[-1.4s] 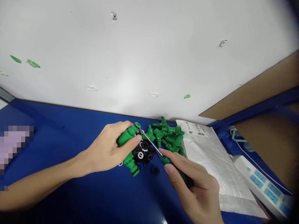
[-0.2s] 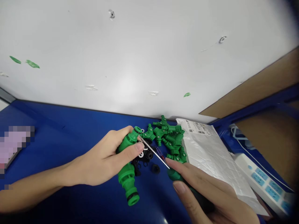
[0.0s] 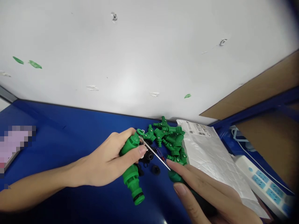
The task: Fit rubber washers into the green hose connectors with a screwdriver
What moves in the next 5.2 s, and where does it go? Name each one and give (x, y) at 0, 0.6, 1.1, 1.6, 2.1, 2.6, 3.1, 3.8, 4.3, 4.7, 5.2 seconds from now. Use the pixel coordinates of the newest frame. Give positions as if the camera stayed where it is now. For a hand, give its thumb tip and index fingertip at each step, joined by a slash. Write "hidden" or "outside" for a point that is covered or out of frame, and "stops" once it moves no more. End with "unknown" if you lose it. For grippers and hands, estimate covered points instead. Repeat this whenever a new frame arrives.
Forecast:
green Y-shaped hose connector: (131, 165) (132, 151) (132, 142) (132, 142) (127, 146) (132, 159) (130, 147) (134, 139) (137, 141) (132, 140) (129, 136)
screwdriver with green and black handle: (174, 175) (169, 170) (146, 153) (145, 151) (161, 146) (159, 140) (163, 142) (160, 148) (149, 151) (157, 149) (156, 154)
left hand: (145, 146)/(142, 151) (138, 141)/(127, 147) (136, 132)/(128, 138) (138, 129)/(129, 136) (141, 128)/(140, 135) (147, 143)/(143, 146) (141, 134)/(142, 135) (142, 134)/(138, 129) (144, 145)/(137, 136) (139, 133)/(135, 137) (136, 135)/(133, 137)
right hand: (175, 180)/(163, 160) (171, 178)/(162, 160) (147, 156)/(141, 145) (145, 156)/(141, 141) (160, 149)/(155, 137) (153, 142)/(151, 133) (160, 144)/(157, 137) (158, 150)/(153, 140) (149, 154)/(144, 141) (157, 153)/(151, 140) (156, 157)/(149, 144)

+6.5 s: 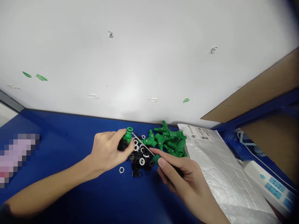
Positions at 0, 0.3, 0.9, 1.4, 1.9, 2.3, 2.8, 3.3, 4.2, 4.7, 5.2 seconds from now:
screwdriver with green and black handle: (156, 159) (156, 158) (148, 156) (146, 154) (146, 154) (143, 154) (140, 155) (138, 153) (151, 155) (146, 153) (141, 151)
left hand: (131, 137)/(127, 136) (131, 136)/(127, 134) (130, 139)/(126, 135) (128, 139)/(125, 135) (128, 140)/(125, 136) (129, 140)/(125, 142) (128, 139)/(125, 138) (130, 138)/(126, 140) (136, 147)/(132, 138) (129, 141)/(125, 130) (126, 140)/(124, 131)
right hand: (158, 159)/(146, 148) (157, 157)/(146, 147) (147, 151)/(138, 153) (146, 147)/(136, 150) (146, 148)/(137, 149) (142, 154)/(136, 147) (139, 152)/(133, 149) (138, 154)/(133, 146) (151, 153)/(142, 152) (144, 153)/(137, 147) (140, 147)/(132, 147)

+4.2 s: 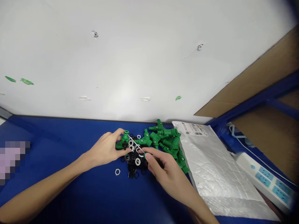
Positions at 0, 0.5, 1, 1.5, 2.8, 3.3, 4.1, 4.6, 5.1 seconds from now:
green Y-shaped hose connector: (122, 142) (123, 139) (121, 138) (120, 138) (128, 150) (126, 162) (125, 166) (128, 162) (125, 141)
screwdriver with green and black handle: (145, 155) (140, 154) (136, 151) (138, 152) (140, 147) (145, 150) (136, 164) (144, 155) (146, 147)
left hand: (130, 148)/(126, 138) (124, 142)/(120, 131) (121, 141)/(119, 132) (122, 142)/(118, 132) (133, 150)/(130, 149) (131, 172)/(122, 170) (130, 178)/(124, 175) (137, 169)/(140, 152) (130, 136)/(129, 134)
right hand: (144, 153)/(136, 152) (138, 153)/(131, 148) (134, 147)/(126, 148) (136, 143)/(128, 147) (139, 146)/(134, 140) (135, 150)/(134, 151) (133, 160)/(137, 161) (137, 151)/(134, 152) (145, 149)/(140, 137)

